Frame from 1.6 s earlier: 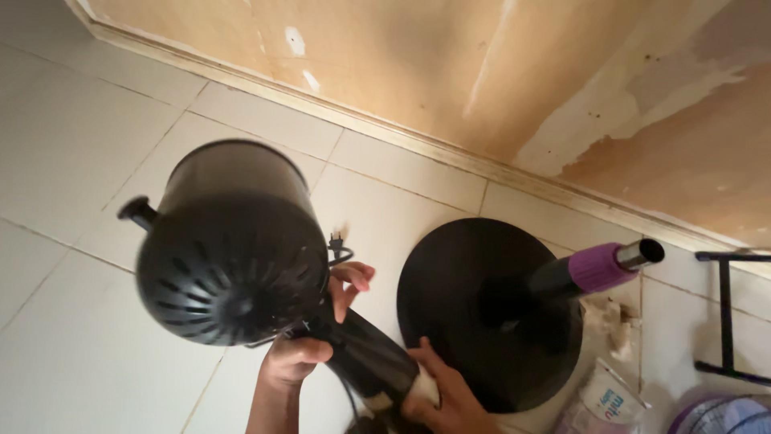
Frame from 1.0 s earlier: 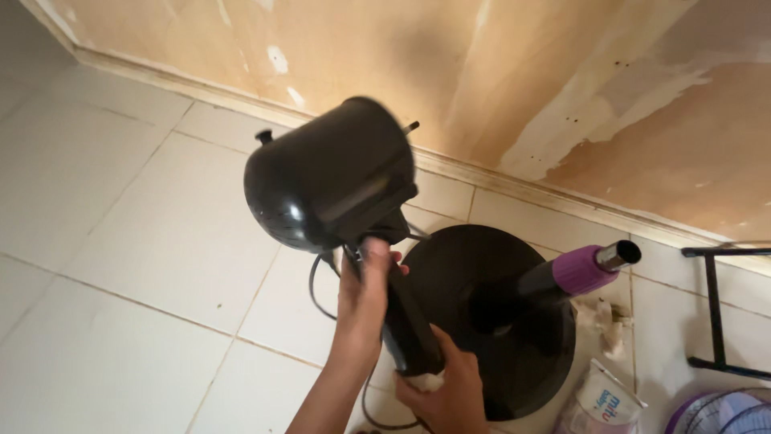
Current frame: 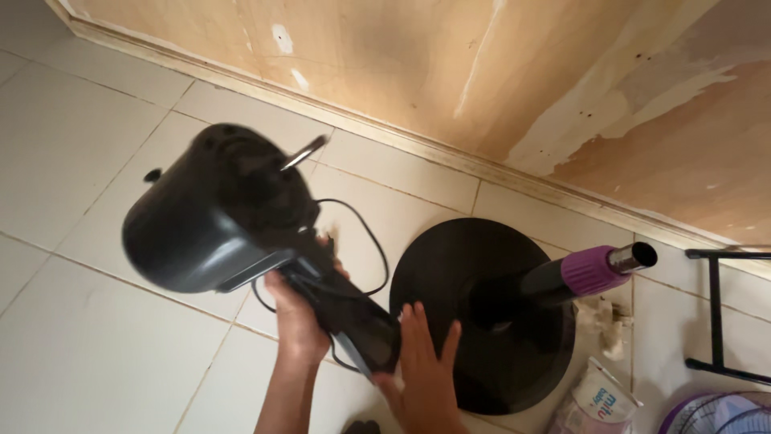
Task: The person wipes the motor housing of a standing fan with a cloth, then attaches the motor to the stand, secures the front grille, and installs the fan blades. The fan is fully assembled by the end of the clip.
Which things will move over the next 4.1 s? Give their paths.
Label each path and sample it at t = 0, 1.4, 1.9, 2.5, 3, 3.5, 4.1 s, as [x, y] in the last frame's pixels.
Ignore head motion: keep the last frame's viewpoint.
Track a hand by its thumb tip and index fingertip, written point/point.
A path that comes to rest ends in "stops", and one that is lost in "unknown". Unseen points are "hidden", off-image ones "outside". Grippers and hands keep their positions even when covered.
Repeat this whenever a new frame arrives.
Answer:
black fan motor with control neck: [241, 229] [205, 291] [269, 267] [329, 256] [364, 238] [338, 267] [328, 247]
white cleaning cloth: hidden hidden [450, 316] [329, 255] [330, 275] [322, 240] [314, 272]
left hand: [260, 268]/[323, 246] [224, 326]/[284, 272] [328, 284]/[317, 280] [381, 303]/[370, 303] [399, 301]/[388, 294] [404, 306]/[393, 287] [383, 289]/[371, 266]
right hand: [370, 376]/[406, 314] [419, 361]/[450, 337] [488, 305]/[451, 296] [366, 286]/[351, 260] [352, 300]/[344, 267] [323, 207]/[345, 198] [316, 283]/[319, 214]

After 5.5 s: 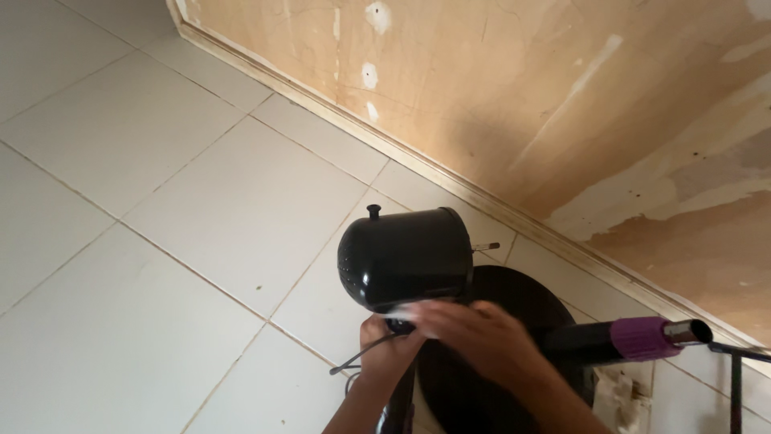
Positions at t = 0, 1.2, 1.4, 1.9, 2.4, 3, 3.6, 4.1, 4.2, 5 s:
black fan motor with control neck: [405, 265] [399, 283] [433, 288] [453, 305] [395, 289] [376, 310] [360, 279] [365, 284] [362, 295] [389, 282]
white cleaning cloth: [400, 313] [418, 243] [461, 227] [500, 248] [448, 283] [396, 240] [390, 321] [426, 293] [439, 265] [457, 289]
left hand: [426, 319]/[412, 316] [438, 338]/[429, 322] [458, 343]/[444, 318] [468, 376]/[460, 310] [339, 299]/[390, 279] [325, 302]/[385, 295] [306, 301]/[344, 285] [317, 305]/[364, 301] [315, 297]/[357, 293] [339, 279]/[378, 282]
right hand: [456, 329]/[424, 311] [425, 244]/[431, 230] [465, 222]/[466, 243] [508, 253]/[492, 257] [452, 315]/[457, 275] [400, 228]/[372, 219] [391, 347]/[407, 310] [408, 313]/[427, 259] [435, 295]/[455, 245] [439, 312]/[423, 323]

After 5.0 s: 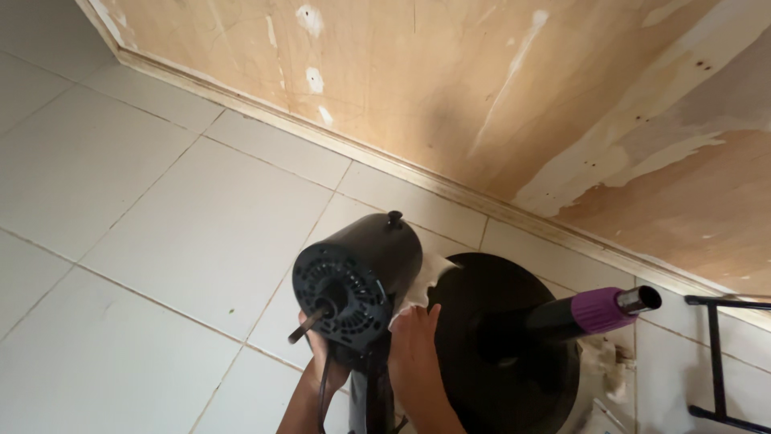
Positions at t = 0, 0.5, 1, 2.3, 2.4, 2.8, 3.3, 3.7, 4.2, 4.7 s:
black fan motor with control neck: [357, 292] [360, 282] [357, 277] [342, 278] [364, 280] [397, 281] [478, 303] [454, 310] [444, 377] [386, 390]
white cleaning cloth: [422, 289] [427, 297] [422, 311] [410, 222] [370, 215] [349, 277] [407, 306] [386, 414] [455, 360] [458, 370]
left hand: [302, 296]/[347, 292] [318, 315]/[353, 283] [306, 294]/[357, 276] [395, 298]/[379, 272] [418, 293]/[401, 270] [438, 305]/[408, 287] [475, 350]/[461, 318] [484, 368]/[457, 331] [481, 369]/[447, 340] [465, 390]/[455, 371]
right hand: [404, 316]/[392, 328] [404, 324]/[397, 323] [439, 318]/[411, 314] [435, 232]/[423, 194] [401, 224]/[393, 192] [389, 343]/[365, 290] [365, 372]/[378, 350] outside/[404, 431] [465, 423]/[465, 366] [435, 425]/[445, 391]

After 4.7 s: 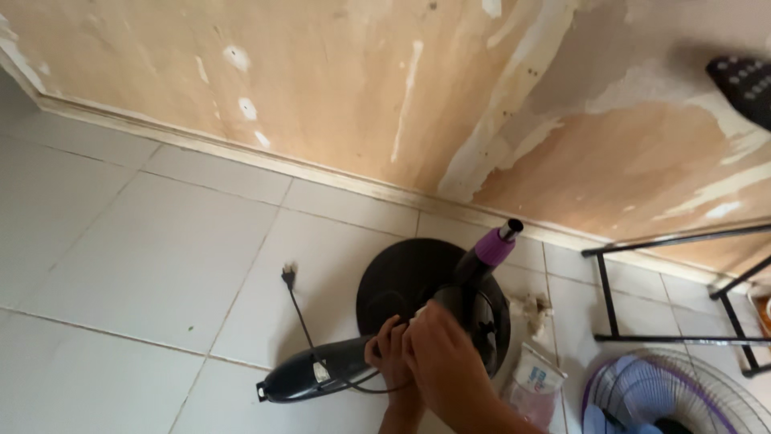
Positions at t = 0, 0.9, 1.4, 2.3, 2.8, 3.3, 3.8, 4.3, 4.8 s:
black fan motor with control neck: [361, 356] [376, 328] [310, 298] [292, 243] [309, 248] [291, 269] [282, 275] [281, 272] [252, 282]
white cleaning cloth: [418, 316] [370, 265] [327, 242] [303, 193] [344, 216] [334, 209] [357, 252] [329, 276] [303, 261]
left hand: [427, 341]/[417, 327] [384, 319]/[355, 299] [342, 308]/[336, 290] [339, 281]/[320, 247] [347, 285]/[329, 258] [326, 314]/[321, 289] [281, 322]/[267, 276] [211, 270]/[264, 271] [201, 288]/[220, 272]
right hand: [406, 361]/[410, 336] [409, 257]/[373, 260] [351, 305]/[342, 253] [339, 240]/[321, 201] [352, 275]/[345, 241] [349, 219]/[330, 214] [361, 248]/[339, 228] [344, 303]/[340, 271] [327, 295]/[316, 257]

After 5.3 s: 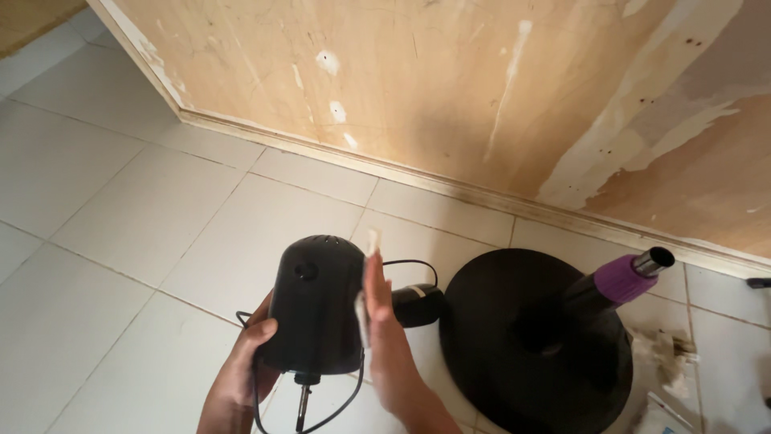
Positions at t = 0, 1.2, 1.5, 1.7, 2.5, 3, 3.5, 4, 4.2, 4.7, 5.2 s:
black fan motor with control neck: [316, 306] [299, 314] [313, 324] [330, 315] [305, 355] [336, 348] [347, 352] stops
white cleaning cloth: [366, 289] [350, 276] [407, 273] [428, 275] [384, 338] [396, 372] [412, 340] [425, 342] [397, 385] [405, 383] [411, 349]
left hand: [270, 322]/[294, 286] [328, 313]/[329, 267] [348, 321]/[346, 265] [347, 318]/[345, 265] [352, 395]/[334, 302] [420, 411]/[368, 330] [428, 426]/[401, 355] outside outside outside/[365, 344] [399, 357]/[404, 328]
right hand: [384, 328]/[374, 279] [325, 323]/[321, 280] [443, 300]/[389, 278] [460, 284]/[425, 259] [383, 367]/[376, 337] [412, 404]/[400, 374] [423, 361]/[411, 346] [426, 371]/[426, 347] [410, 410]/[391, 385] [398, 405]/[389, 366] [453, 357]/[443, 351]

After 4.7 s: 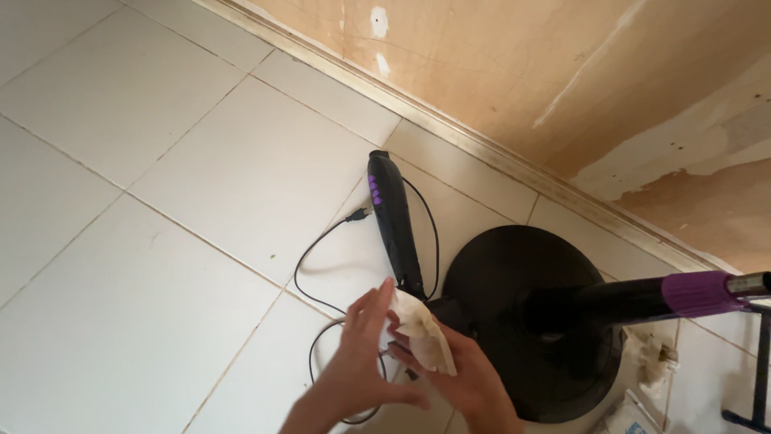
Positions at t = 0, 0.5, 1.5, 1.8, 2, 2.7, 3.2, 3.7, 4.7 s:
black fan motor with control neck: [416, 293] [416, 293] [433, 309] [417, 308] [407, 315] [399, 310] [437, 300] [735, 302] hidden
white cleaning cloth: [422, 330] [432, 298] [433, 304] [386, 318] [344, 304] [296, 325] [296, 325] hidden hidden
left hand: [427, 404]/[390, 284] [416, 302]/[429, 274] [422, 302]/[434, 302] [373, 320]/[386, 318] [337, 295]/[344, 289] [379, 281]/[397, 255] [383, 262]/[400, 257] [477, 243]/[480, 203] outside
right hand: [412, 352]/[403, 309] [465, 312]/[449, 303] [408, 372]/[442, 314] [409, 373]/[440, 315] [405, 376]/[435, 316] [386, 379]/[455, 336] [426, 354]/[466, 302] [742, 349]/outside outside/[727, 386]

